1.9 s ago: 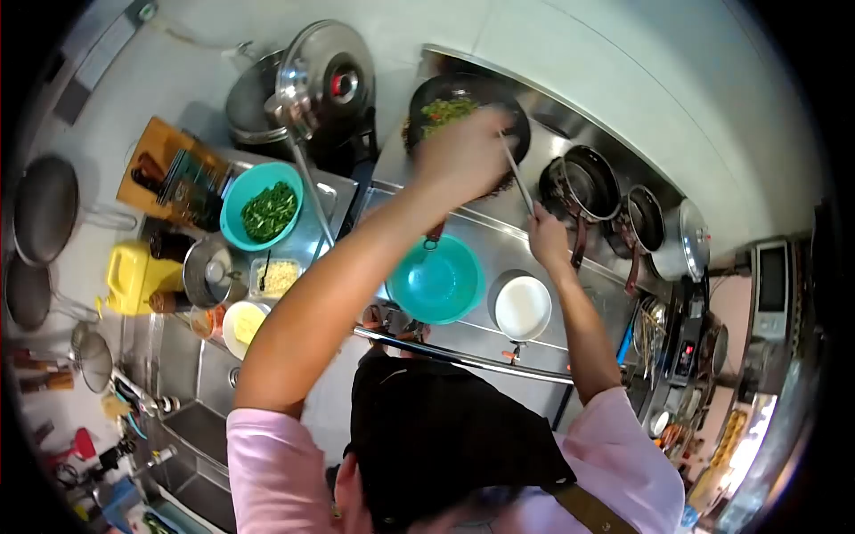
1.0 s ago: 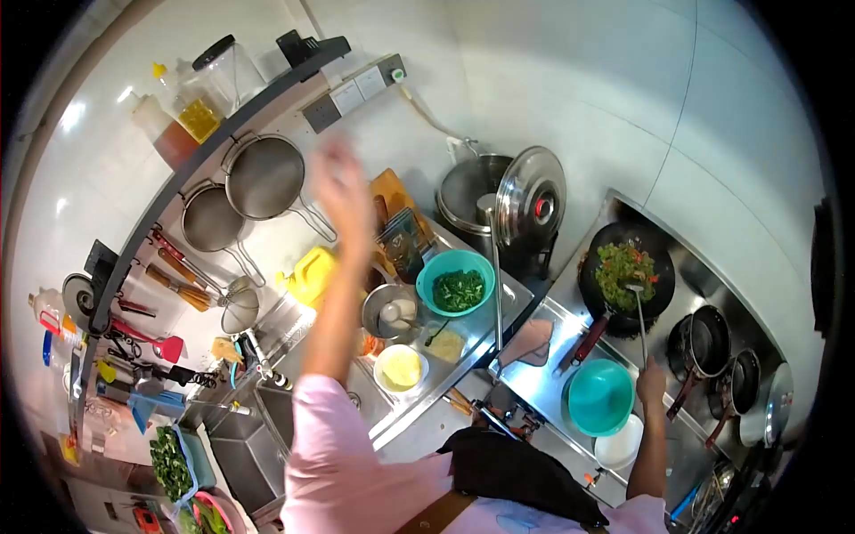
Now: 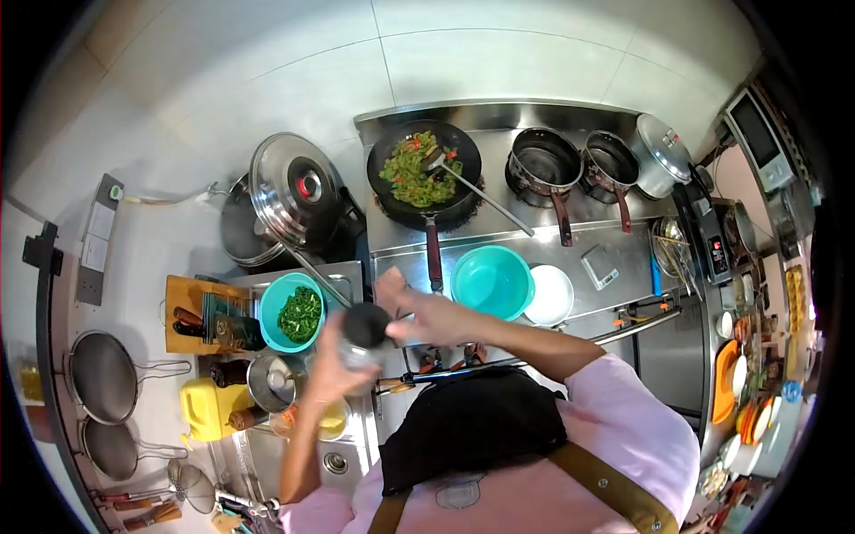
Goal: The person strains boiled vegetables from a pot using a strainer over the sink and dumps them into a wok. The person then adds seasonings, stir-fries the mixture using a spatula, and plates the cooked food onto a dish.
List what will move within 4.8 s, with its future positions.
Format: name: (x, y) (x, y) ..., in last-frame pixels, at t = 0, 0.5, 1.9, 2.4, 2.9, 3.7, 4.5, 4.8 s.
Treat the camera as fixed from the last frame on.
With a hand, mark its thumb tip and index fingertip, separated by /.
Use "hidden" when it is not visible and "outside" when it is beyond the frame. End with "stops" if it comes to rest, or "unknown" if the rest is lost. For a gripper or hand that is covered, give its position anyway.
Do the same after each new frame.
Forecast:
clear seasoning jar: (358, 347) (418, 378) (378, 356) (383, 326) (390, 265) (382, 268) (374, 346) (381, 368)
round black jar lid: (366, 324) (431, 363) (440, 315) (440, 315) (440, 315) (440, 315) (421, 323) (412, 327)
small seasoning spoon: hidden hidden hidden (403, 293) (425, 212) (431, 141) (374, 335) (379, 358)
left hand: (368, 369)/(326, 316) (429, 400)/(413, 347) (380, 364)/(379, 319) (388, 331)/(392, 287) (401, 270)/(381, 229) (399, 276)/(362, 237) (392, 365)/(351, 327) (394, 385)/(361, 345)
right hand: (395, 330)/(391, 293) (442, 384)/(413, 350) (389, 317)/(386, 320) (405, 284)/(403, 288) (450, 193)/(445, 197) (457, 129)/(454, 132) (443, 329)/(431, 306) (419, 347)/(407, 315)

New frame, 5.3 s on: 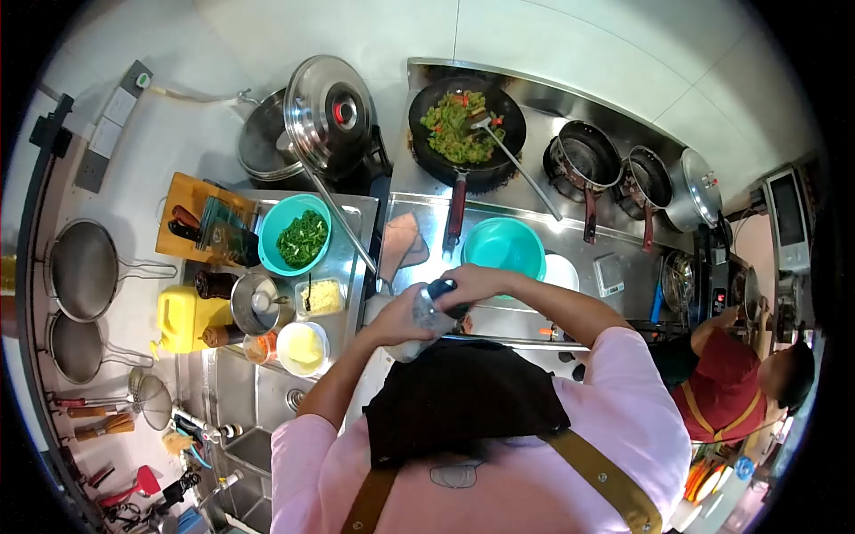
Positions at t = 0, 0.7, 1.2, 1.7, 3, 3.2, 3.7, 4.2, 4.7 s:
long metal spatula: (517, 163) (507, 154) (501, 151) (508, 112) (507, 166) (520, 186) (502, 165) (512, 161) (505, 185)
clear seasoning jar: (418, 324) (28, 206) hidden hidden hidden hidden hidden hidden hidden
green and red stir-fried vegetables: (460, 127) (460, 127) (462, 122) (460, 125) (465, 128) (462, 107) (451, 127) (460, 137) (460, 129)
right hand: (438, 303)/(445, 291) (526, 199)/(526, 183) (535, 183)/(532, 181) (525, 121)/(528, 122) (555, 211)/(552, 203) (566, 226)/(560, 214) (550, 221)/(547, 206) (547, 207)/(541, 196) (538, 213)/(535, 221)

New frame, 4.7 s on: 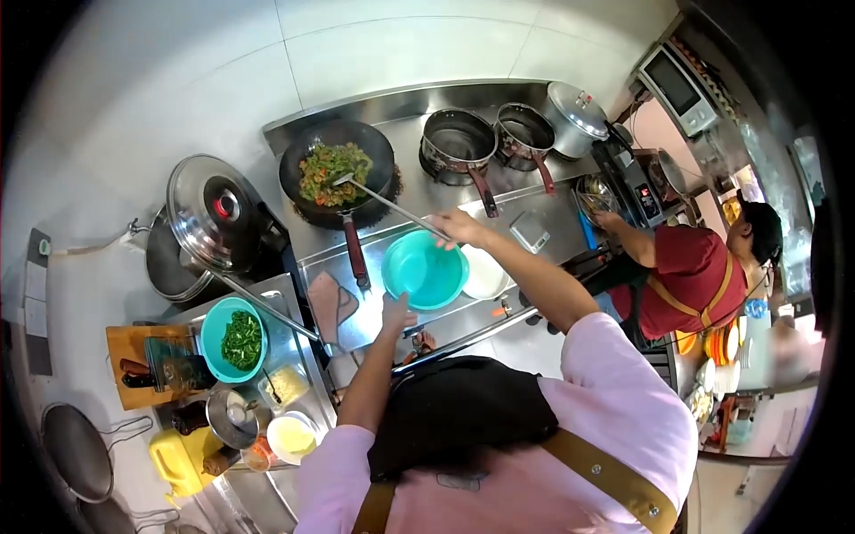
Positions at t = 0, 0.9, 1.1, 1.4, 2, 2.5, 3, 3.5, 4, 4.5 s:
black wok with red handle: (337, 170) (337, 170) (337, 170) (337, 170) (337, 170) (337, 170) (337, 170) (337, 170) (338, 169) (346, 195)
long metal spatula: (393, 206) (391, 208) (391, 208) (391, 208) (383, 188) (371, 168) (363, 144) (386, 144) (403, 131) (402, 209)
empty teal plastic bowl: (425, 270) (572, 236) (572, 218) (569, 206) (564, 214) stops
white serving dish: (485, 274) (485, 265) (463, 274) (419, 292) stops
green and red stir-fried vegetables: (334, 174) (334, 174) (334, 174) (334, 174) (334, 174) (327, 166) (324, 164) (337, 184) (336, 187) (332, 216)
left hand: (404, 291)/(396, 291) (469, 283)/(474, 292) (443, 290)/(447, 298) (394, 305)/(397, 315) (412, 356)/(409, 354) (403, 357)/(404, 353) (384, 371)/(381, 363) (377, 345)/(375, 345) (378, 247)/(375, 251) (382, 303)/(379, 305)
right hand: (432, 217)/(434, 225) (578, 257)/(572, 261) (578, 233)/(573, 238) (576, 231)/(568, 236) (427, 210)/(423, 201) (407, 176)/(406, 176) (387, 152)/(389, 153) (425, 140)/(423, 139) (444, 120)/(451, 122) (450, 212)/(443, 209)

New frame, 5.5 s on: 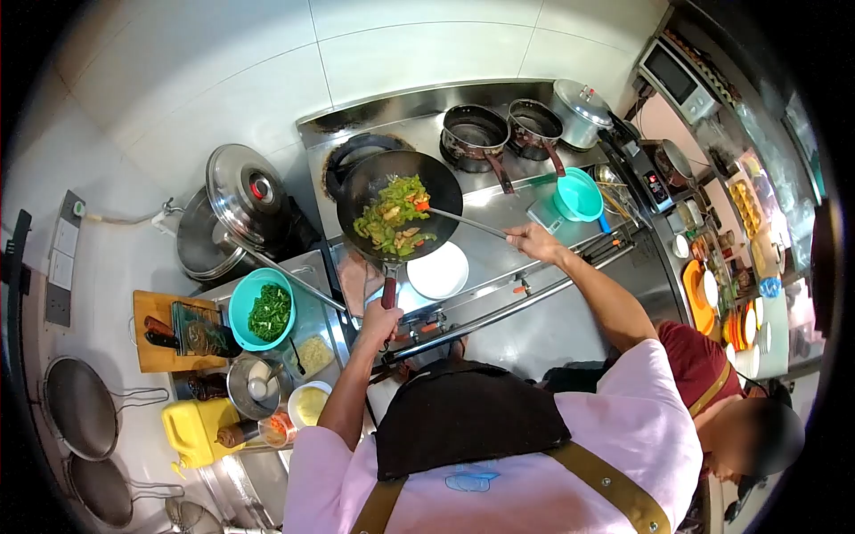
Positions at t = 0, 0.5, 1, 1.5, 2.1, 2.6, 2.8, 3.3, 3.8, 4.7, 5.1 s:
black wok with red handle: (399, 207) (398, 201) (371, 158) (365, 158) (365, 158) (365, 158) (365, 158) (365, 158) (369, 151) (371, 176) (368, 165)
long metal spatula: (466, 222) (475, 223) (435, 175) (407, 158) (417, 159) (424, 141) (429, 123) (401, 134) (432, 149) (424, 183) (421, 179)
handful of chopped green herbs: hidden hidden hidden hidden (257, 306) (322, 175) (347, 161) (366, 163) hidden hidden hidden
green and red stir-fried vegetables: (395, 216) (396, 213) (370, 171) (364, 172) (364, 172) (364, 172) (364, 172) (358, 167) (362, 167) (363, 161) (365, 172)
left hand: (403, 310)/(396, 310) (398, 305)/(393, 304) (394, 233)/(389, 240) (349, 218)/(340, 224) (261, 306)/(257, 302) (317, 165)/(317, 162) (340, 146)/(342, 148) (360, 199)/(357, 206) (399, 199)/(396, 207) (406, 261)/(401, 269) (397, 244)/(392, 255)
right hand: (508, 240)/(505, 232) (517, 245)/(515, 237) (467, 196)/(464, 188) (462, 176)/(448, 165) (467, 179)/(458, 165) (466, 159)/(459, 148) (466, 124)/(464, 125) (437, 139)/(427, 138) (476, 157)/(474, 156) (484, 195)/(473, 189) (486, 199)/(477, 191)

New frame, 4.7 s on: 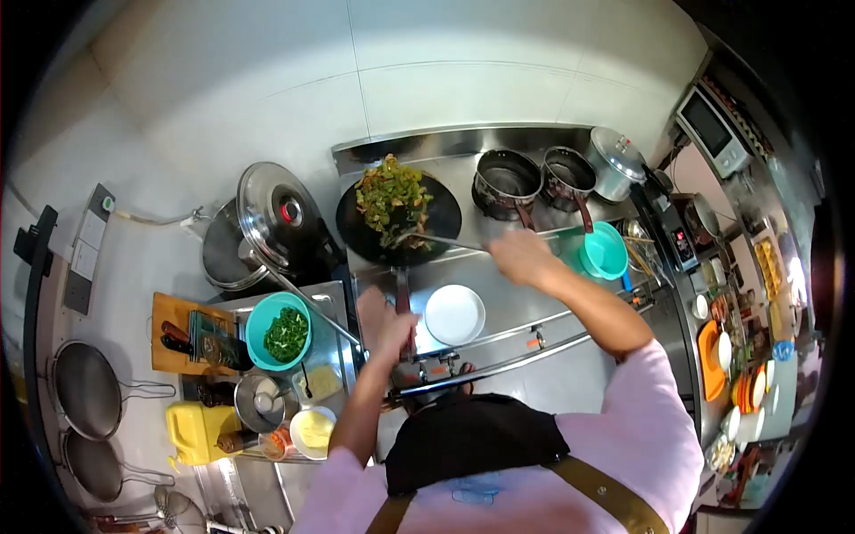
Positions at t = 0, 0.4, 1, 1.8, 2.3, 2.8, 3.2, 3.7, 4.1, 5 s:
black wok with red handle: (398, 220) (396, 208) (405, 223) (413, 251) (417, 260) (389, 236) (391, 241) (392, 243) (396, 251) (415, 258)
long metal spatula: (448, 240) (445, 235) (483, 215) (473, 285) (497, 292) (528, 326) (501, 318) (521, 318) (524, 281) (477, 279)
green and red stir-fried vegetables: (393, 200) (394, 213) (405, 232) (409, 255) (418, 266) (385, 242) (390, 248) (390, 251) (395, 257) (410, 268)
left hand: (421, 313)/(416, 321) (415, 296)/(409, 306) (424, 325)/(419, 330) (407, 363)/(401, 362) (404, 371)/(397, 369) (392, 342)/(387, 343) (397, 347)/(391, 349) (396, 354)/(391, 354) (400, 361)/(394, 359) (406, 370)/(400, 369)
right hand: (506, 260)/(496, 251) (507, 263)/(500, 252) (535, 216)/(542, 218) (513, 304)/(515, 299) (543, 318)/(544, 309) (578, 350)/(576, 344) (541, 320)/(546, 316) (568, 326)/(572, 324) (581, 301)/(589, 306) (524, 298)/(524, 292)

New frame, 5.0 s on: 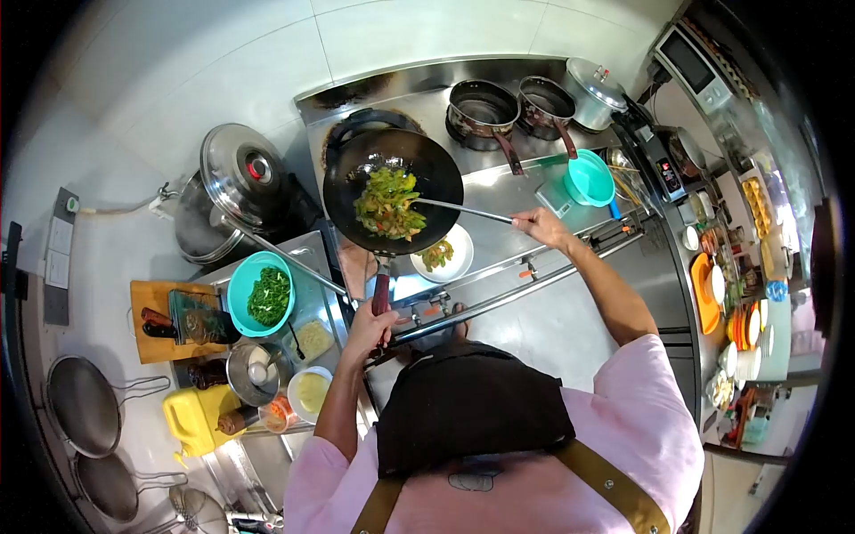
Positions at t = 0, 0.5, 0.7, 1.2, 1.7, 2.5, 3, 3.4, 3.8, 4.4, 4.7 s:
black wok with red handle: (393, 192) (378, 178) (366, 168) (368, 175) (367, 179) (385, 186) (394, 190) (386, 186) (362, 177) stops
long metal spatula: (462, 208) (511, 210) (528, 230) (501, 241) (496, 229) (483, 184) (436, 216) (466, 211) (515, 232) (500, 243) (503, 244)
green and red stir-fried vegetables: (389, 204) (435, 188) (453, 209) (441, 249) stops
left hand: (397, 312)/(391, 312) (389, 290)/(384, 290) (383, 277)/(378, 279) (389, 285)/(384, 285) (390, 293)/(386, 295) (400, 309)/(394, 308) (404, 313)/(397, 311) (399, 306)/(393, 306) (383, 292)/(377, 291) (381, 297)/(375, 298) (384, 298)/(378, 298)
right hand: (515, 224)/(513, 218) (567, 231)/(565, 227) (577, 248)/(575, 243) (548, 243)/(550, 241) (548, 245)/(547, 241) (540, 164)/(540, 163) (484, 236)/(481, 228) (519, 231)/(514, 223) (568, 254)/(562, 245) (550, 256)/(546, 250) (559, 271)/(560, 266)

